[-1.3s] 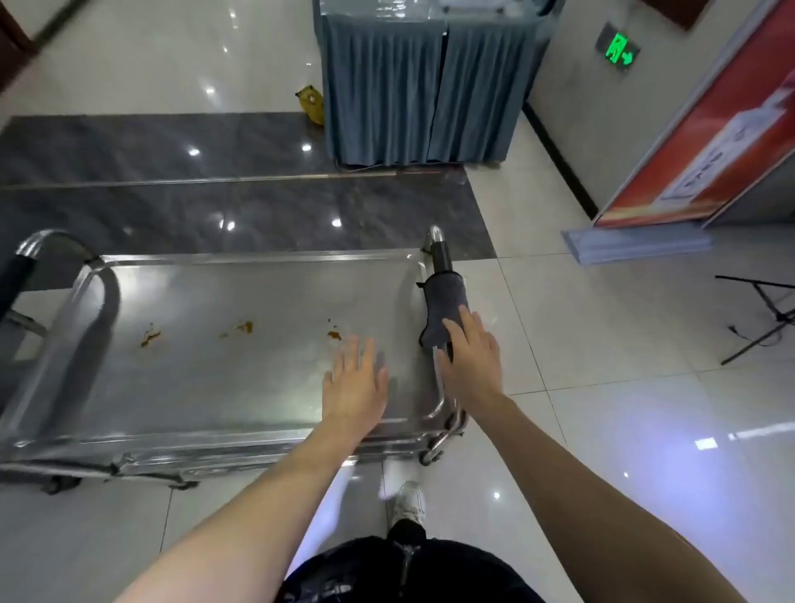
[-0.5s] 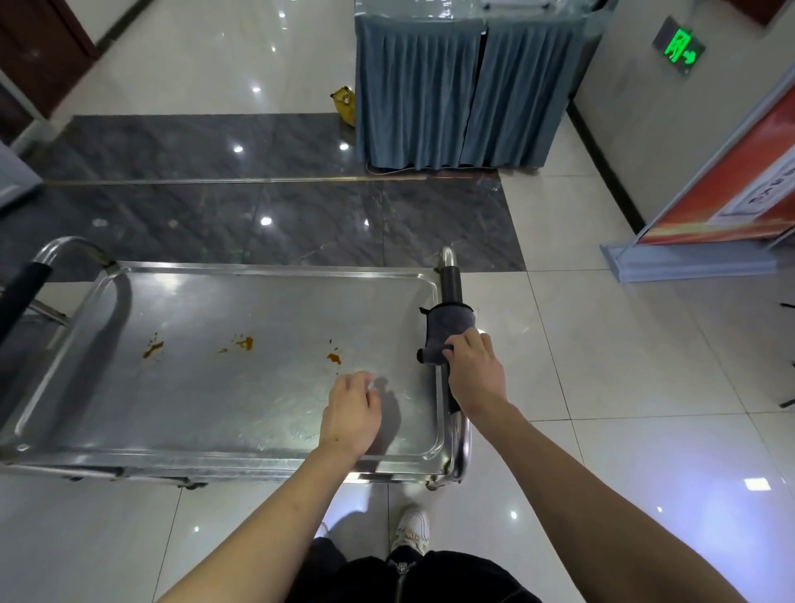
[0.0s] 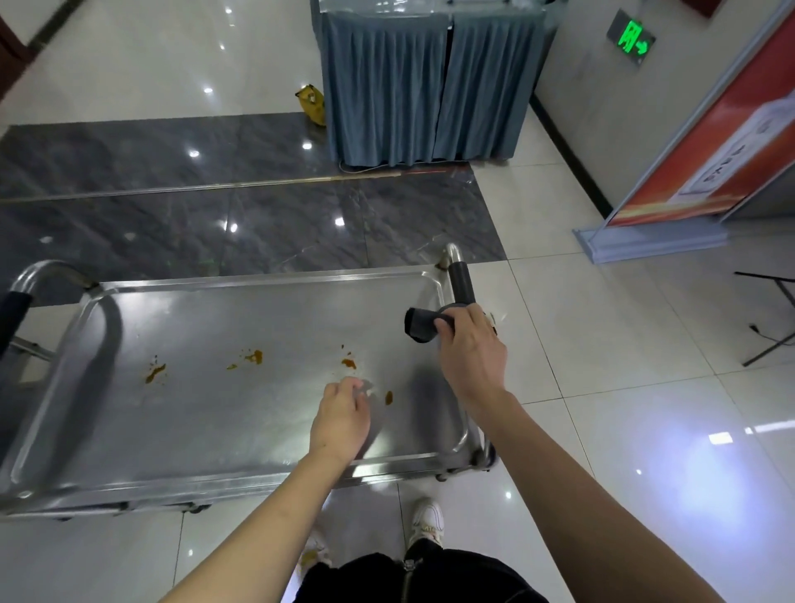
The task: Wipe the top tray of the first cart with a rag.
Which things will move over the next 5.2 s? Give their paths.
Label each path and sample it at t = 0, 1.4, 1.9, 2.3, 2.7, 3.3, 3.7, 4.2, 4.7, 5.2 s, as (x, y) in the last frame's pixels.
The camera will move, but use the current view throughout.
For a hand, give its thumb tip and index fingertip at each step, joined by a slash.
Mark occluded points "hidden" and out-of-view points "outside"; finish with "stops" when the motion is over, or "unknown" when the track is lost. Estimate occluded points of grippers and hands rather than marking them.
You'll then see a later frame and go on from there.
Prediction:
dark gray rag: (437, 323) (394, 413) (386, 407) (415, 410) (415, 408) (423, 408) (353, 371) (371, 393) (313, 415) (354, 377)
left hand: (358, 392)/(363, 383) (306, 435)/(315, 425) (314, 432)/(321, 412) (305, 434)/(312, 413) (303, 440)/(309, 430) (300, 438)/(309, 410) (286, 432)/(302, 410) (250, 451)/(264, 425) (244, 464)/(253, 439) (255, 464)/(263, 446)
right hand: (445, 319)/(447, 319) (386, 414)/(390, 401) (348, 423)/(368, 377) (395, 411)/(402, 381) (388, 402)/(399, 370) (398, 403)/(410, 371) (326, 373)/(330, 344) (344, 397)/(345, 365) (285, 424)/(283, 390) (327, 376)/(332, 346)

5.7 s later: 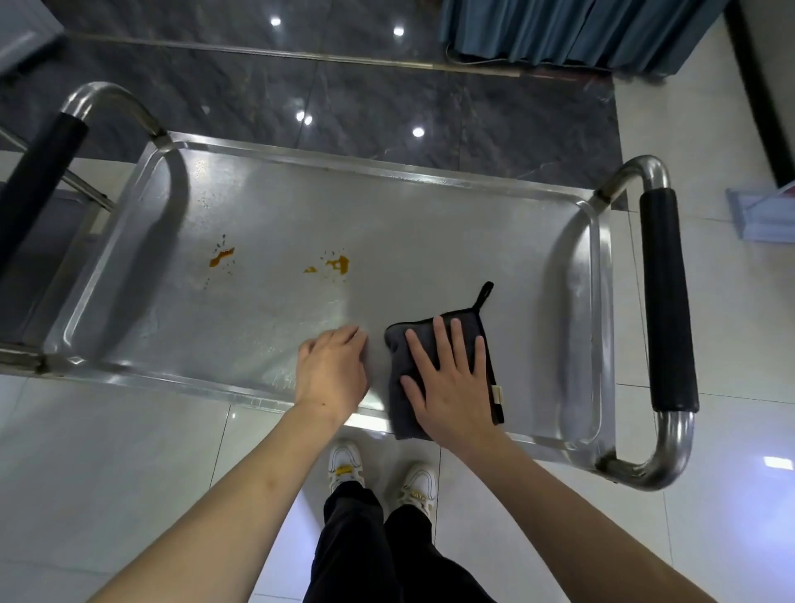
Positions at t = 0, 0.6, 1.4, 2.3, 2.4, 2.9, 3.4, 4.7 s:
dark gray rag: (442, 372) (478, 240) (509, 227) (493, 223) (492, 224) (456, 219) (553, 243) (561, 365)
left hand: (347, 357)/(362, 336) (353, 355)/(359, 341) (354, 356)/(360, 344) (360, 358)/(359, 355) (360, 360)/(358, 358) (362, 371)/(359, 352) (365, 356)/(363, 333) (359, 379)/(362, 344)
right hand: (410, 376)/(417, 332) (453, 231)/(471, 208) (486, 217)/(505, 193) (471, 213)/(485, 189) (471, 214)/(486, 190) (432, 211)/(440, 184) (531, 235)/(551, 213) (534, 357)/(555, 326)

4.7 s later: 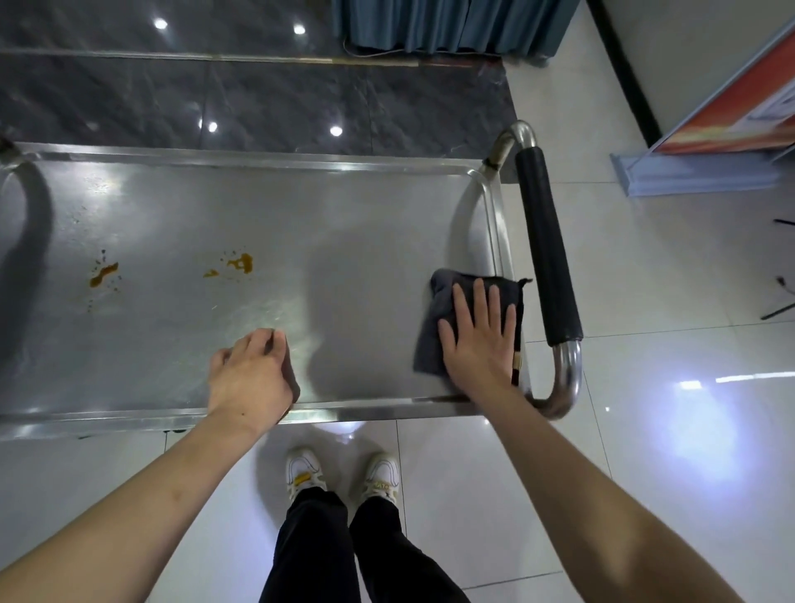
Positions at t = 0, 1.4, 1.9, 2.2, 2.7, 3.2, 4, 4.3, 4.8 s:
dark gray rag: (472, 324) (215, 350) (67, 356) (92, 362) outside outside (31, 210) (77, 199) (107, 199)
left hand: (276, 374)/(276, 339) (57, 386)/(78, 347) outside outside outside outside outside stops
right hand: (446, 321)/(463, 289) (172, 352)/(191, 308) (17, 362)/(47, 317) (46, 365)/(74, 319) outside outside outside/(6, 179) (23, 199)/(57, 168) (56, 201)/(90, 170)

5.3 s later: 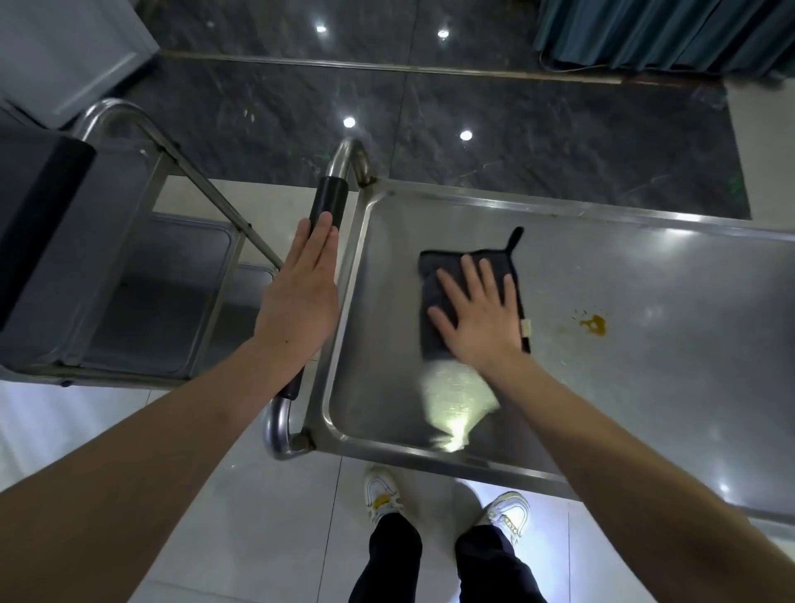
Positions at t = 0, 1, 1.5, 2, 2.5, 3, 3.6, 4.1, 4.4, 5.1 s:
dark gray rag: (472, 305) (406, 232) (407, 388) (442, 386) (499, 399) (528, 392) (560, 253) (618, 255) (614, 258) (636, 259)
left hand: (318, 279)/(328, 222) (326, 280)/(327, 226) (314, 275)/(325, 223) (314, 278)/(328, 226) (393, 317)/(414, 287) (450, 345)/(461, 308) (448, 345)/(460, 309) (454, 344)/(462, 310) (452, 349)/(462, 310) (447, 349)/(463, 312)
right hand: (436, 309)/(446, 272) (373, 231)/(387, 201) (367, 402)/(374, 356) (402, 395)/(410, 347) (462, 407)/(471, 359) (492, 392)/(497, 346) (525, 251)/(538, 221) (591, 250)/(601, 221) (580, 255)/(594, 225) (605, 254)/(622, 227)

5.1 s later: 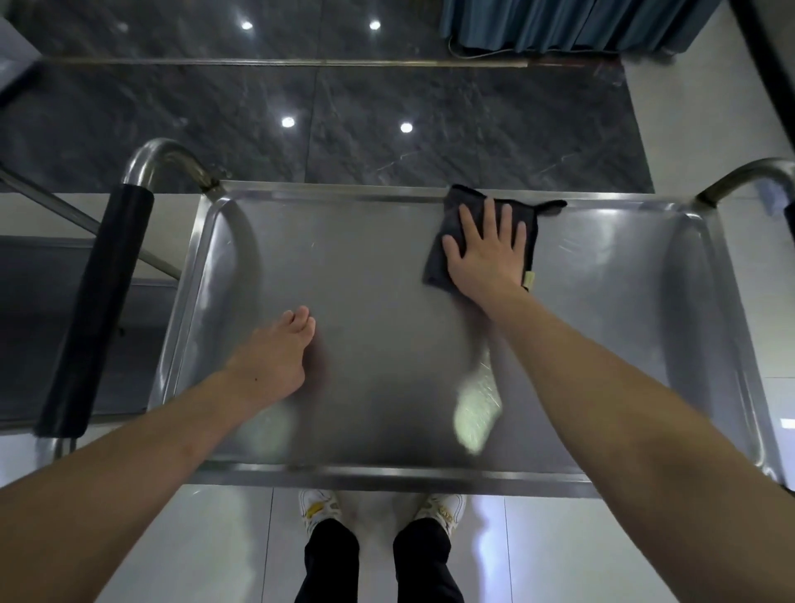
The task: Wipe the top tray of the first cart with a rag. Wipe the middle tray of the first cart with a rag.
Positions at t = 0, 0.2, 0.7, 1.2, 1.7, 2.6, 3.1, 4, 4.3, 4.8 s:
dark gray rag: (482, 241) (417, 255) (505, 244) (457, 379) (460, 290) (471, 358) (433, 424) outside outside (423, 522)
left hand: (288, 355)/(311, 314) (293, 350)/(313, 311) (296, 352)/(311, 311) (292, 361)/(309, 315) (295, 361)/(308, 316) (296, 371)/(309, 316) (313, 437)/(309, 392) outside/(294, 587) outside/(299, 588) (352, 534)/(357, 501)
right hand: (449, 239)/(469, 210) (381, 256)/(390, 222) (472, 239)/(486, 208) (419, 390)/(426, 343) (421, 289)/(442, 254) (429, 356)/(446, 313) (392, 444)/(395, 387) (412, 592)/(410, 567) outside (435, 518)/(431, 509)

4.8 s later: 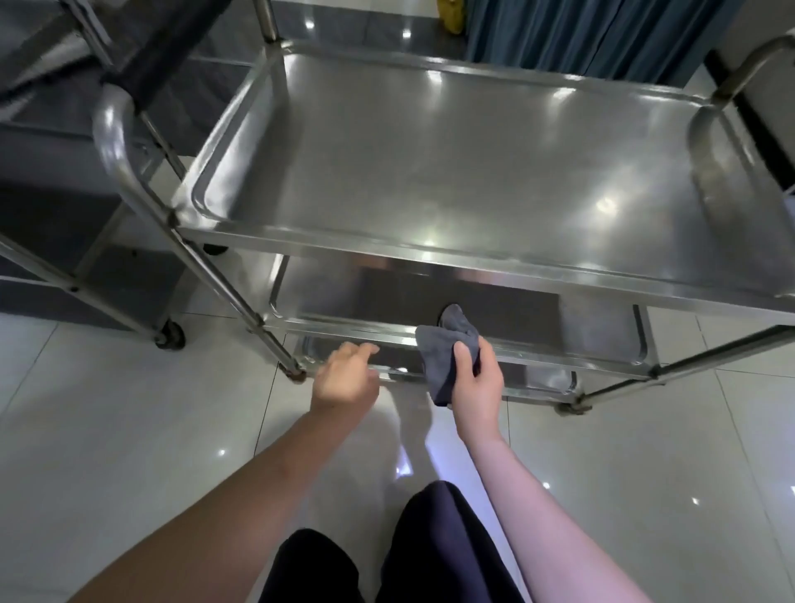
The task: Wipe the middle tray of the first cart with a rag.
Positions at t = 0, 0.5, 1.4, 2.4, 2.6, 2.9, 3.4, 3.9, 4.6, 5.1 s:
dark gray rag: (447, 353) (464, 324) (402, 314) (375, 266) (338, 260) (348, 289) (328, 251) (321, 248) (310, 283) (369, 304)
left hand: (367, 372)/(374, 346) (367, 334)/(373, 319) (321, 331)/(321, 328) (305, 329)/(301, 335) (305, 330)/(301, 334) (304, 330)/(299, 332) (304, 330)/(300, 331) (304, 330)/(302, 330) (300, 355)/(302, 329) (296, 360)/(300, 328)
right hand: (462, 346)/(457, 340) (489, 313)/(476, 325) (373, 311)/(376, 286) (344, 266)/(358, 241) (306, 261)/(318, 235) (318, 293)/(324, 266) (297, 254)/(307, 230) (289, 251)/(300, 228) (273, 288)/(287, 259) (333, 314)/(344, 284)

